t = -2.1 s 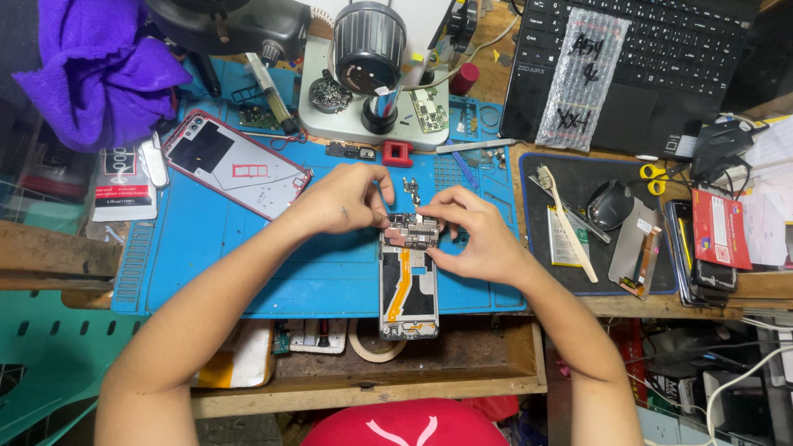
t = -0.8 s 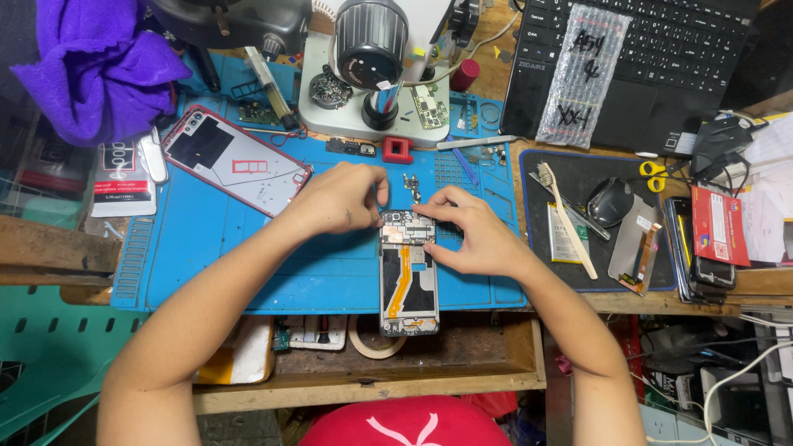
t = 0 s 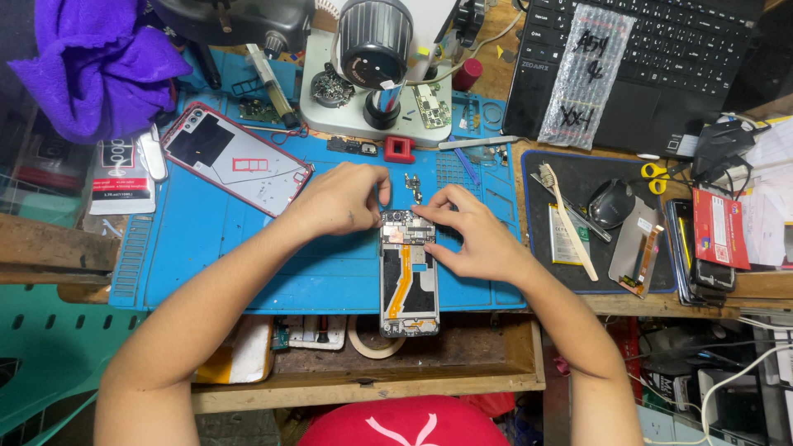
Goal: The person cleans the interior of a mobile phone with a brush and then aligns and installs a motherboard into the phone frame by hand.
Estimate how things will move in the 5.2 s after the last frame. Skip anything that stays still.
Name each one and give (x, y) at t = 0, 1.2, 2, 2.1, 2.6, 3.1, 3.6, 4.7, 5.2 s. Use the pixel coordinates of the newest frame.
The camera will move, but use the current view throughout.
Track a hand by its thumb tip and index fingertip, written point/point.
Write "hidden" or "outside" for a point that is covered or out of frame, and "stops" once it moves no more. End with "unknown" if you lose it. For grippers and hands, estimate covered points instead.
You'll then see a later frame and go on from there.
left hand: (374, 224)/(377, 203) (368, 219)/(376, 203) (368, 219)/(376, 202) (368, 219)/(375, 200) (367, 218)/(376, 200) (374, 237)/(374, 205) (369, 236)/(371, 191) stops
right hand: (430, 251)/(414, 211) (429, 249)/(413, 198) (427, 248)/(418, 204) (426, 249)/(418, 201) (427, 248)/(418, 194) (426, 247)/(420, 190) (425, 249)/(416, 192) (425, 250)/(415, 188) (429, 245)/(422, 186)

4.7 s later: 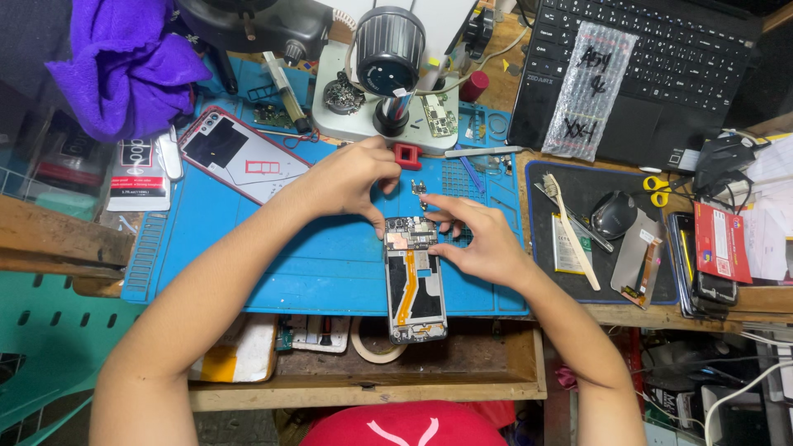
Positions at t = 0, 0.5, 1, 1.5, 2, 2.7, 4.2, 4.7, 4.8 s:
left hand: (376, 237)/(377, 189) (379, 238)/(378, 190) (379, 236)/(378, 190) (379, 233)/(377, 189) (380, 234)/(378, 190) (380, 234)/(378, 191) (379, 239)/(385, 192) (395, 261)/(404, 208) (396, 260)/(413, 213)
right hand: (430, 254)/(421, 194) (433, 249)/(428, 191) (432, 250)/(429, 190) (432, 251)/(429, 190) (432, 255)/(427, 198) (432, 255)/(427, 201) (431, 254)/(431, 242) (429, 254)/(429, 220) (432, 257)/(429, 218)

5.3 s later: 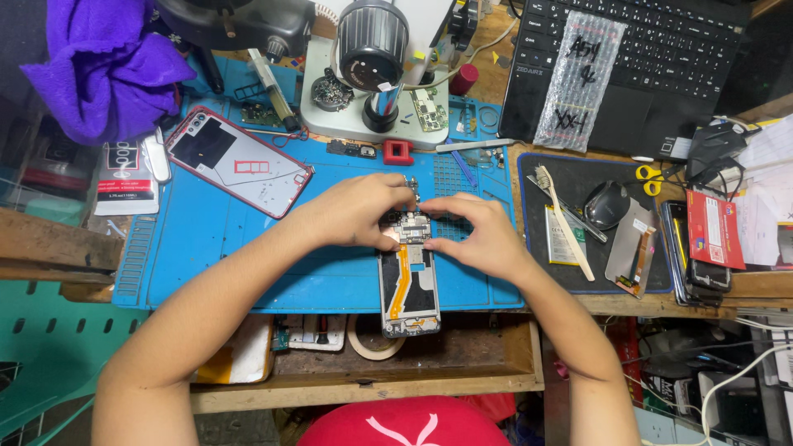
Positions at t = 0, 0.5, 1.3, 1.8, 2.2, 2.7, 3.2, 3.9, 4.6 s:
left hand: (388, 250)/(406, 209) (392, 242)/(410, 204) (391, 264)/(410, 210) (377, 278)/(408, 211) stops
right hand: (427, 245)/(423, 206) (425, 241)/(422, 206) (425, 250)/(420, 214) (427, 248)/(419, 215) (433, 231)/(422, 217) (435, 229)/(423, 220) (433, 228)/(422, 215) (427, 231)/(419, 221) (423, 231)/(416, 221)

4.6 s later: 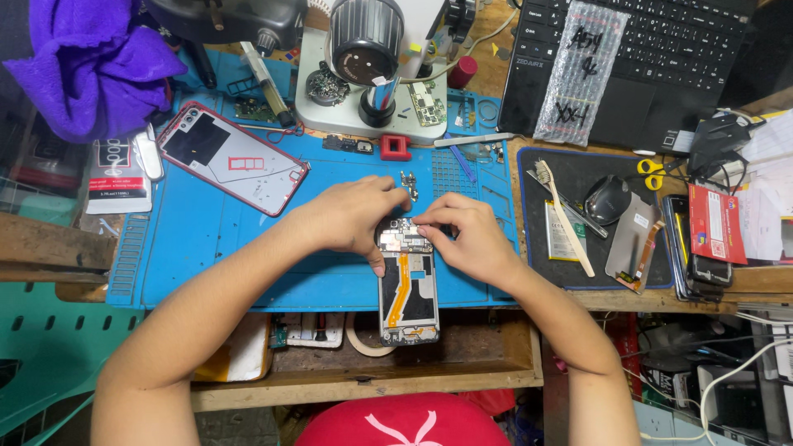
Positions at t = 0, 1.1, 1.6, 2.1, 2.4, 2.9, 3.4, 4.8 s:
left hand: (376, 277)/(406, 206) (382, 271)/(396, 211) (384, 257)/(390, 216) (382, 255)/(392, 219) (385, 256)/(392, 217) (387, 255)/(390, 216) (383, 240)/(378, 206) (386, 242)/(375, 200)
right hand: (422, 229)/(415, 218) (421, 255)/(416, 221) (421, 255)/(417, 217) (420, 252)/(417, 216) (419, 257)/(417, 217) (422, 253)/(418, 223) (422, 253)/(417, 226) (408, 282)/(401, 252)

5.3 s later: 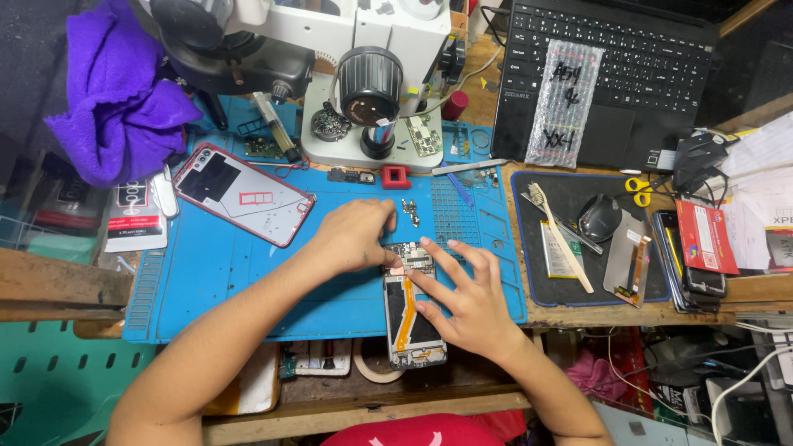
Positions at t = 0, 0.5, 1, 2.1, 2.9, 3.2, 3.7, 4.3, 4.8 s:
left hand: (395, 267)/(385, 229) (395, 267)/(385, 229) (397, 267)/(387, 228) (404, 276)/(394, 230) (401, 275)/(396, 209) stops
right hand: (414, 304)/(410, 274) (419, 306)/(411, 276) (417, 304)/(413, 276) (419, 303)/(417, 275) (431, 291)/(421, 278) stops

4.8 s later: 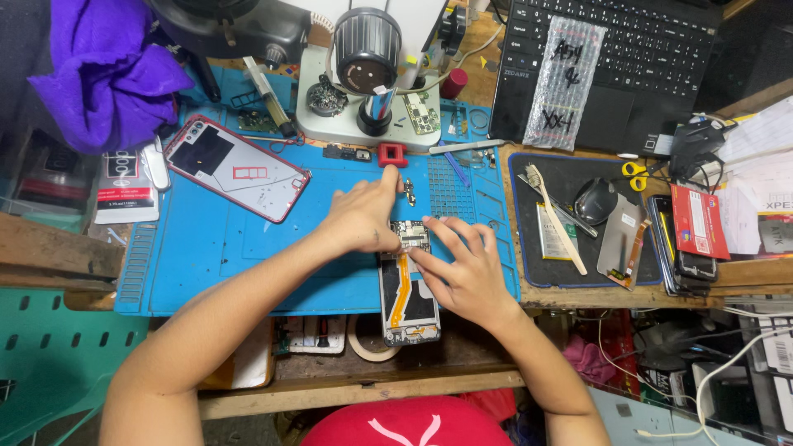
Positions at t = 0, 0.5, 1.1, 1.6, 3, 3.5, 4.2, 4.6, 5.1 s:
left hand: (394, 248)/(394, 190) (396, 250)/(395, 188) (396, 252)/(396, 188) (395, 253)/(394, 188) (394, 253)/(394, 191) (401, 255)/(395, 192) (398, 251)/(395, 193) (398, 252)/(394, 193) (392, 260)/(393, 211)
right hand: (423, 270)/(413, 253) (424, 267)/(412, 250) (420, 264)/(414, 250) (410, 252)/(401, 202) (408, 255)/(398, 225) (406, 253)/(397, 225) (406, 255)/(398, 227) (406, 255)/(399, 227) (410, 271)/(402, 223)

